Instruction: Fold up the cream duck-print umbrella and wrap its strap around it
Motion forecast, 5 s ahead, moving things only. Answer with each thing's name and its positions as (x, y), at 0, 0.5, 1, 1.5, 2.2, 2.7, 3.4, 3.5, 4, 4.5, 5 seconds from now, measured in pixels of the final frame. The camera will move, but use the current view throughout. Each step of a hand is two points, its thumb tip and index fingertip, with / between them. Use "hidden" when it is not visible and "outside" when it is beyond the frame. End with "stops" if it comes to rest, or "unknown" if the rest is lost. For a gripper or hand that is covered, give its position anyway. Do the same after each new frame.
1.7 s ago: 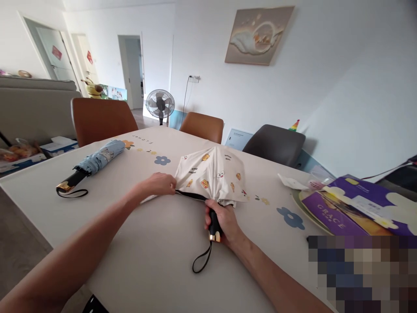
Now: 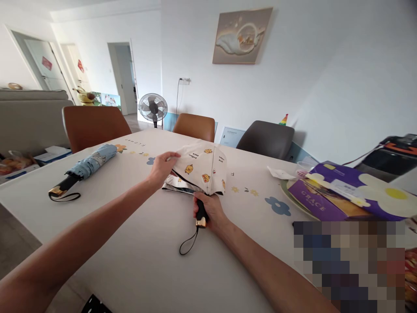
cream duck-print umbrella: (203, 176) (199, 176) (198, 175) (196, 175) (198, 176) (198, 173) (196, 181) (197, 181) (196, 179) (198, 177) (201, 178)
left hand: (177, 160)/(180, 156) (172, 177)/(173, 174) (172, 178)/(173, 174) (168, 177)/(170, 172) (167, 175)/(169, 170) (190, 183)/(199, 172) (187, 185)/(192, 173) (181, 181)/(186, 171) (171, 178)/(176, 175) (216, 186)/(229, 184) (202, 149)/(218, 147)
right hand: (194, 193)/(196, 199) (193, 192)/(199, 198) (198, 188)/(202, 197) (200, 189)/(200, 197) (201, 189)/(202, 196) (193, 195)/(193, 206) (188, 199)/(189, 206) (189, 197)/(191, 203) (189, 191)/(189, 197) (192, 188)/(188, 190) (189, 192)/(191, 196)

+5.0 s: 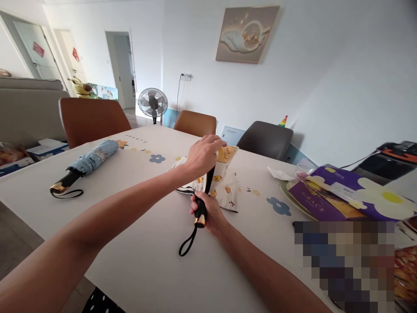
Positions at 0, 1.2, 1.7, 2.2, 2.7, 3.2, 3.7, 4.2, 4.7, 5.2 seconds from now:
cream duck-print umbrella: (207, 178) (203, 179) (201, 180) (199, 178) (199, 178) (197, 178) stops
left hand: (210, 149)/(225, 147) (187, 176)/(203, 175) (204, 172)/(204, 177) (185, 178)/(192, 177) (165, 171)/(178, 171) (155, 153)/(163, 149) (170, 144)/(169, 147) (169, 161)/(165, 166) (160, 179)/(156, 176) (182, 193)/(206, 188)
right hand: (195, 191)/(197, 196) (187, 197)/(190, 202) (187, 197)/(189, 203) (187, 196)/(189, 202) (188, 195)/(192, 198) (188, 195)/(193, 199) (188, 195)/(193, 199) (187, 196)/(192, 200) (188, 196)/(191, 201) (187, 198)/(188, 204)

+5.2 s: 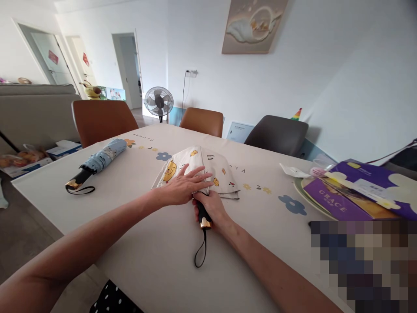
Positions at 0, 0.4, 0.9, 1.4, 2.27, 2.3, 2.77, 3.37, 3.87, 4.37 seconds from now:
cream duck-print umbrella: (202, 174) (197, 175) (195, 180) (194, 181) (208, 176) (209, 177) (211, 183) (222, 175) (209, 172) (212, 177)
left hand: (189, 190)/(214, 185) (194, 188)/(206, 187) (200, 193)/(208, 191) (200, 196)/(207, 195) (193, 194)/(208, 171) (193, 195)/(207, 172) (210, 169)/(215, 159) (220, 171)/(218, 172) (208, 165)/(208, 164) (199, 152)/(202, 156)
right hand: (194, 195)/(195, 201) (198, 186)/(192, 193) (194, 195)/(194, 206) (195, 199)/(191, 205) (198, 193)/(199, 201) (198, 193)/(200, 201) (200, 194)/(202, 199) (196, 202)/(197, 207) (189, 200)/(190, 201) (189, 201)/(192, 213)

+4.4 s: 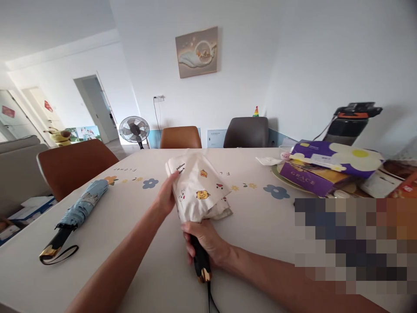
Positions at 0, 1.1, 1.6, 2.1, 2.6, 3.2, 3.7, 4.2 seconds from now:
cream duck-print umbrella: (197, 193) (220, 195) (205, 194) (204, 193) (204, 193) (208, 195) (210, 194) (213, 194)
left hand: (179, 173)/(184, 174) (222, 177)/(231, 170) (169, 194)/(166, 180) (162, 200)/(166, 191) (162, 201)/(165, 192) (164, 197)/(164, 188) (220, 200)/(227, 190) (218, 188)/(219, 181)
right hand: (183, 225)/(188, 236) (197, 206)/(197, 214) (193, 207)/(196, 216) (199, 198)/(201, 209) (196, 206)/(201, 212) (197, 210)/(198, 216) unknown

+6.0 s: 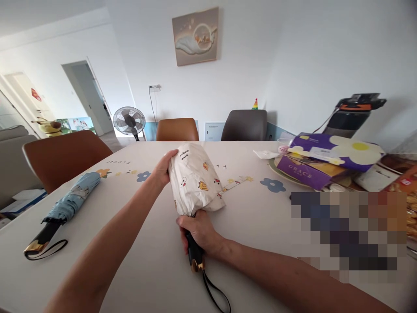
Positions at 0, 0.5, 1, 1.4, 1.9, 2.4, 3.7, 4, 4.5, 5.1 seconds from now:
cream duck-print umbrella: (194, 187) (199, 188) (201, 189) (205, 190) (197, 187) (195, 187) (188, 189) (188, 190) (187, 188) (192, 188)
right hand: (180, 223)/(185, 231) (181, 211)/(184, 218) (184, 205)/(183, 208) (184, 209)/(184, 212) (183, 208)/(186, 213) (186, 198)/(190, 208) (184, 210)/(187, 223) (185, 209)/(188, 221) (182, 213)/(187, 226) (180, 221)/(185, 231)

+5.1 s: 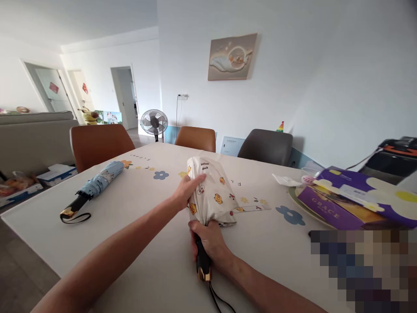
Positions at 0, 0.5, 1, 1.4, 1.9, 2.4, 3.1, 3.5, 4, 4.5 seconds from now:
cream duck-print umbrella: (207, 197) (201, 192) (225, 193) (225, 199) (222, 193) (219, 197) (209, 197) (212, 195) (207, 195) (211, 196)
left hand: (206, 175)/(205, 178) (196, 173)/(199, 172) (208, 168)/(210, 168) (228, 196)/(223, 182) (222, 194)/(229, 189) (205, 173)/(203, 175) (175, 190)/(175, 193) (177, 192)/(178, 192) (185, 170)/(182, 175) unknown
right hand: (190, 225)/(194, 237) (186, 219)/(184, 213) (198, 213)/(201, 231) (206, 204)/(206, 212) (201, 214)/(198, 226) (197, 213)/(201, 218) (207, 204)/(204, 214) (201, 210)/(203, 221) (200, 212)/(202, 222) (200, 213)/(201, 225)

